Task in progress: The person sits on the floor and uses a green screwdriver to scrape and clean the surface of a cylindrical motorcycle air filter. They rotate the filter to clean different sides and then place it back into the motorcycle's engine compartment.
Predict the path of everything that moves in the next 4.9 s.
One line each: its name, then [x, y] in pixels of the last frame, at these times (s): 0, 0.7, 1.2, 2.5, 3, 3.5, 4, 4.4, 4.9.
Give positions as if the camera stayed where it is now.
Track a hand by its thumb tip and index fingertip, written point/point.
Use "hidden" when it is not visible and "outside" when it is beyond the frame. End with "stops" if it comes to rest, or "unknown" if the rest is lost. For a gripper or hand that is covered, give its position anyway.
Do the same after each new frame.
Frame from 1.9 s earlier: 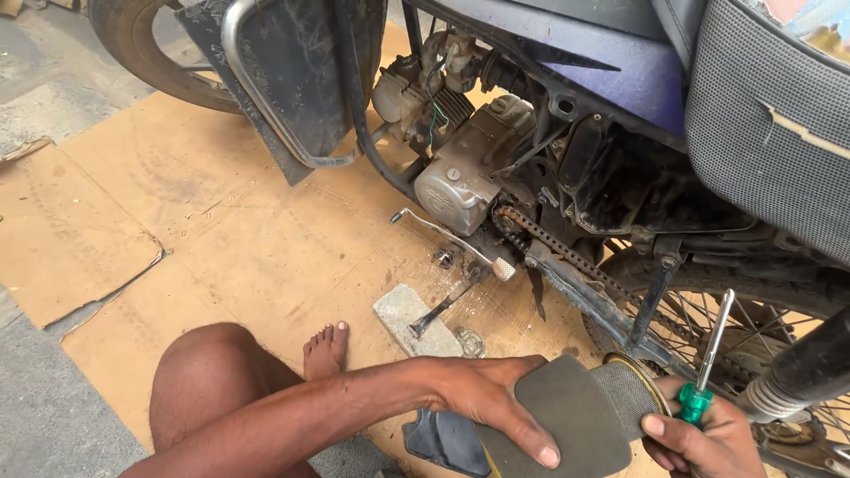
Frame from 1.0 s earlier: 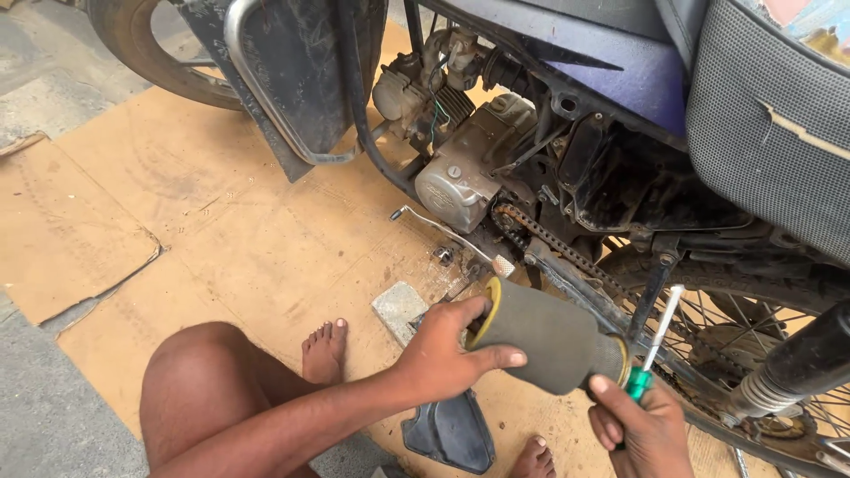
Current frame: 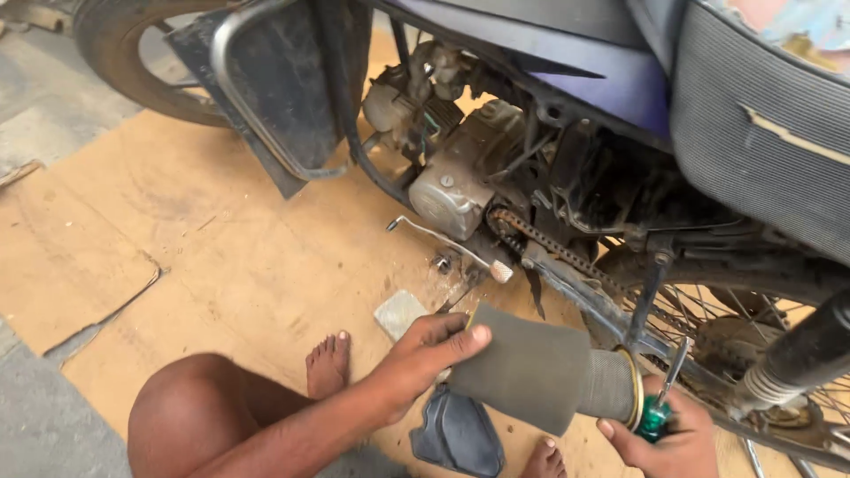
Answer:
green-handled screwdriver: [665, 390] [617, 395] [663, 382] [681, 408] [643, 391] [674, 385] [668, 407] [626, 396] [676, 387]
grey foam filter sleeve: [521, 368] [521, 386] [525, 359] [516, 388] [517, 378] [516, 357] [500, 402] [499, 400] [508, 375]
metal mesh air filter cylinder: [606, 385] [586, 405] [604, 388] [605, 403] [590, 401] [597, 385] [591, 408] [578, 415] [599, 395]
left hand: [480, 330]/[499, 343] [498, 365]/[496, 359] [489, 334]/[504, 331] [473, 326]/[494, 355] [496, 367]/[493, 349] [486, 342]/[485, 332] [479, 349]/[481, 379] [485, 371]/[470, 377] [485, 355]/[493, 357]
right hand: [609, 427]/[627, 407] [590, 417]/[586, 417] [612, 414]/[617, 409] [626, 439]/[630, 422] [611, 407]/[609, 427] [626, 399]/[625, 402] [623, 435]/[625, 428] [597, 408]/[601, 430] [626, 416]/[625, 410]

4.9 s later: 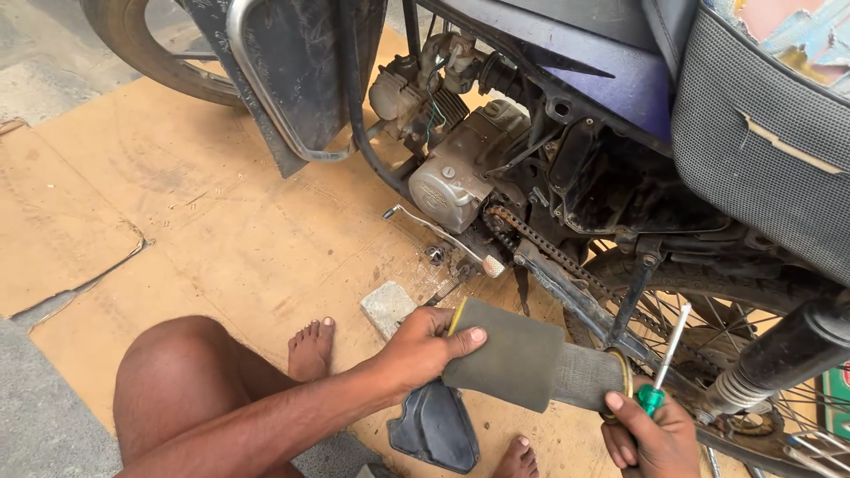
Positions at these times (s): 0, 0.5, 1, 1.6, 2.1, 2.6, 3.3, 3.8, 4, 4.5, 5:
green-handled screwdriver: [661, 372] [682, 395] [621, 381] [670, 375] [631, 404] [701, 384] [682, 394] [641, 388] [642, 388] [622, 395] [605, 404]
grey foam filter sleeve: [503, 353] [503, 351] [505, 369] [504, 342] [497, 358] [479, 311] [482, 371] [469, 374] [466, 368] [461, 380] [451, 382]
metal mesh air filter cylinder: [587, 377] [594, 379] [574, 390] [592, 374] [579, 391] [614, 363] [592, 382] [563, 390] [565, 387] [550, 394] [541, 401]
left hand: [483, 333]/[488, 335] [475, 329]/[478, 331] [494, 382]/[495, 352] [485, 324]/[494, 320] [492, 351]/[497, 326] [467, 308]/[472, 285] [465, 409]/[476, 394] [469, 423]/[478, 410] [474, 426]/[477, 409] [476, 430]/[467, 422] [481, 449]/[479, 444]
right hand: [611, 397]/[611, 391] [618, 416]/[625, 405] [593, 391]/[591, 410] [617, 404]/[610, 384] [598, 430]/[609, 398] [652, 398]/[649, 385] [636, 418]/[633, 394] [598, 418]/[601, 407] [597, 418]/[601, 402] [585, 420]/[597, 397] [568, 424]/[576, 410]

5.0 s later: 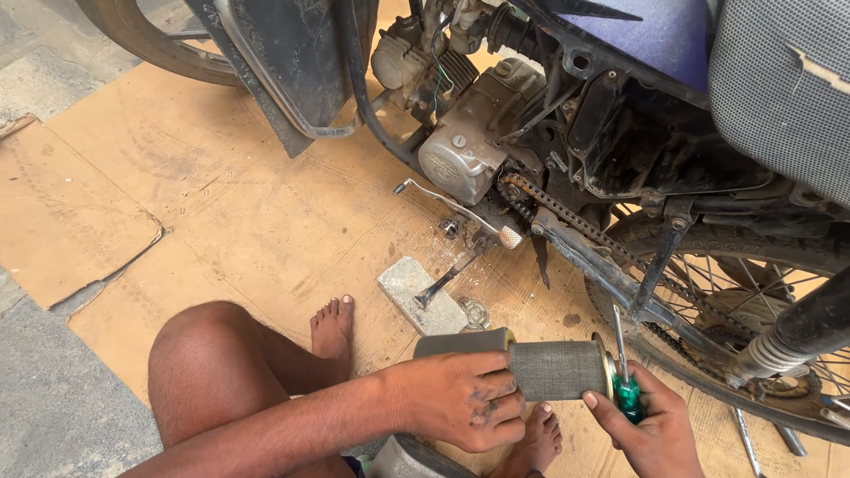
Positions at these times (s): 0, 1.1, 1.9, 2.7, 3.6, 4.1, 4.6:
green-handled screwdriver: [624, 372] [679, 352] [676, 354] [647, 371] [630, 361] [633, 361] [629, 328]
grey foam filter sleeve: [462, 353] [534, 343] [534, 340] [540, 350] [550, 346] [545, 374] [551, 369]
metal mesh air filter cylinder: [558, 370] [605, 350] [607, 352] [597, 365] [599, 362] [612, 371] [505, 379]
left hand: [495, 419]/[493, 414] [536, 355]/[521, 292] [532, 356]/[523, 281] [535, 357]/[530, 285] [553, 376]/[531, 283] [509, 298]/[554, 316] [506, 280]/[544, 319]
right hand: [586, 393]/[594, 378] [624, 375]/[616, 363] [623, 376]/[614, 347] [601, 392]/[581, 363] [595, 389]/[570, 362] [612, 400]/[582, 385] [622, 335]/[594, 364]

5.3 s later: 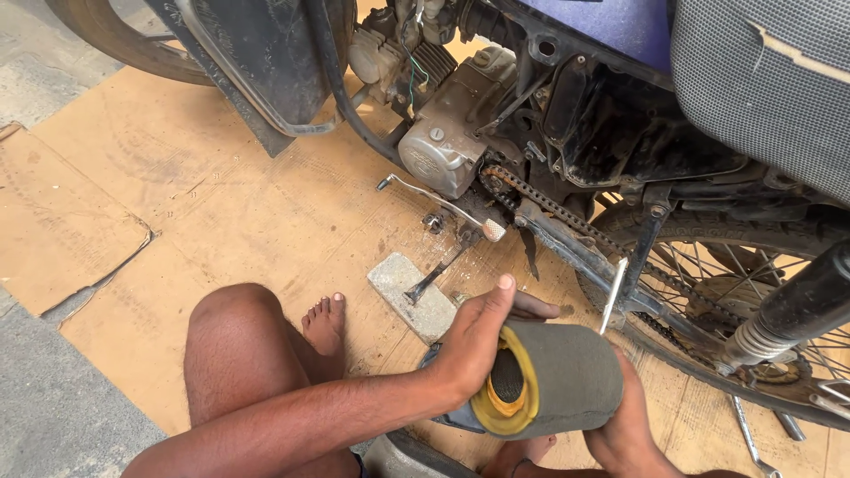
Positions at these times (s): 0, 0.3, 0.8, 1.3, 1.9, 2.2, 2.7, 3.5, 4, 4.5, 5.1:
green-handled screwdriver: [610, 308] [582, 302] [562, 309] [611, 282] [612, 291] [607, 294] [607, 292] [572, 310] [584, 308] [576, 297] [568, 328]
grey foam filter sleeve: [551, 380] [548, 383] [550, 387] [572, 358] [553, 373] [551, 376] [563, 376] [522, 395] [513, 379] [490, 316] [452, 288]
metal mesh air filter cylinder: [507, 380] [510, 384] [509, 375] [524, 331] hidden hidden hidden [555, 398] [550, 390] [518, 316] [484, 287]
left hand: [502, 279]/[551, 318] [520, 292]/[567, 330] [545, 306]/[549, 330] [542, 360]/[530, 278] [515, 326]/[547, 301] [524, 353]/[551, 322] [556, 383]/[566, 342] [496, 441]/[525, 339] [523, 386]/[538, 334] [509, 372]/[512, 249] [468, 330]/[465, 238]
right hand: [609, 338]/[579, 336] [595, 355]/[565, 347] [599, 339]/[565, 328] [621, 334]/[593, 320] [614, 330]/[582, 317] [614, 338]/[579, 321] [618, 338]/[586, 318] [556, 338]/[544, 337] [563, 328]/[563, 324] [580, 307]/[567, 294] [563, 335]/[568, 319]

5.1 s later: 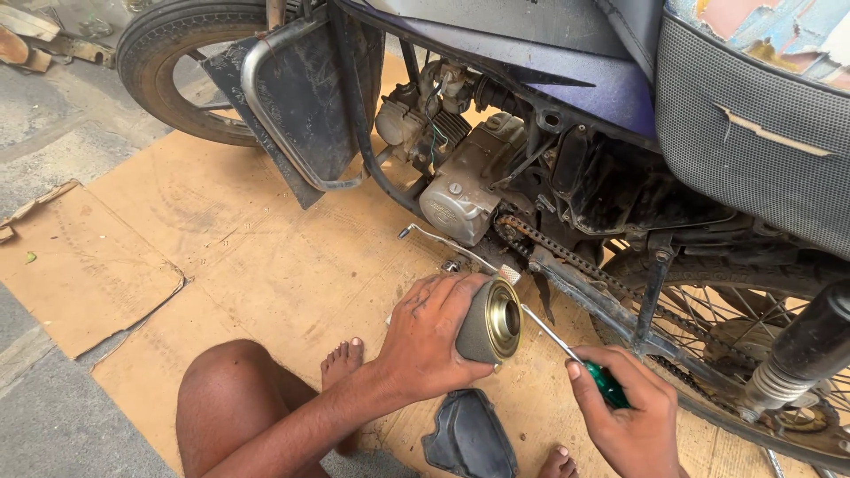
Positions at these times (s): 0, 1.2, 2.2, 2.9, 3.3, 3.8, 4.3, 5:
green-handled screwdriver: [579, 361] [561, 358] [565, 359] [570, 372] [595, 352] [677, 318] [682, 318] [670, 305]
grey foam filter sleeve: [470, 321] [445, 303] [451, 306] [437, 286] [440, 291] [448, 298] stops
metal mesh air filter cylinder: [499, 320] [498, 314] [505, 323] [497, 311] [493, 304] [503, 309] [507, 310] [507, 303]
left hand: [485, 362]/[481, 276] [458, 338]/[489, 274] [463, 332]/[505, 289] [451, 311]/[487, 266] [452, 318]/[486, 262] [463, 326]/[497, 267] [466, 324]/[502, 269] [471, 318]/[500, 261]
right hand: [574, 368]/[578, 353] [568, 375]/[574, 355] [568, 379]/[565, 353] [573, 392]/[575, 365] [615, 377]/[599, 355] [679, 344]/[683, 313] [687, 346]/[687, 315] [677, 342]/[679, 322]

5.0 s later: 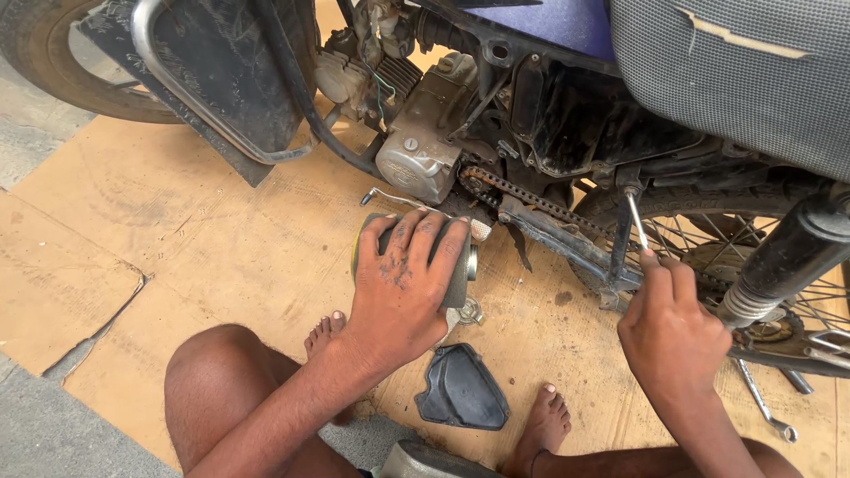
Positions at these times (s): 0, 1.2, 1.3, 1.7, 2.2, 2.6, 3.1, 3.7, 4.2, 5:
green-handled screwdriver: [643, 242] [665, 258] [665, 259] [671, 257] [669, 257] [667, 248] [679, 246] [677, 246] stops
grey foam filter sleeve: [410, 260] [429, 265] stops
metal mesh air filter cylinder: [471, 263] [490, 270] stops
left hand: [436, 283]/[458, 218] [443, 291]/[481, 225] stops
right hand: [651, 279]/[652, 259] [665, 276]/[677, 263] [665, 276]/[677, 264] [669, 273]/[681, 264] [667, 273]/[679, 263] [672, 267]/[679, 259] [687, 266]/[691, 258] [682, 263]/[689, 258] [682, 263]/[689, 257] [676, 264]/[684, 260]

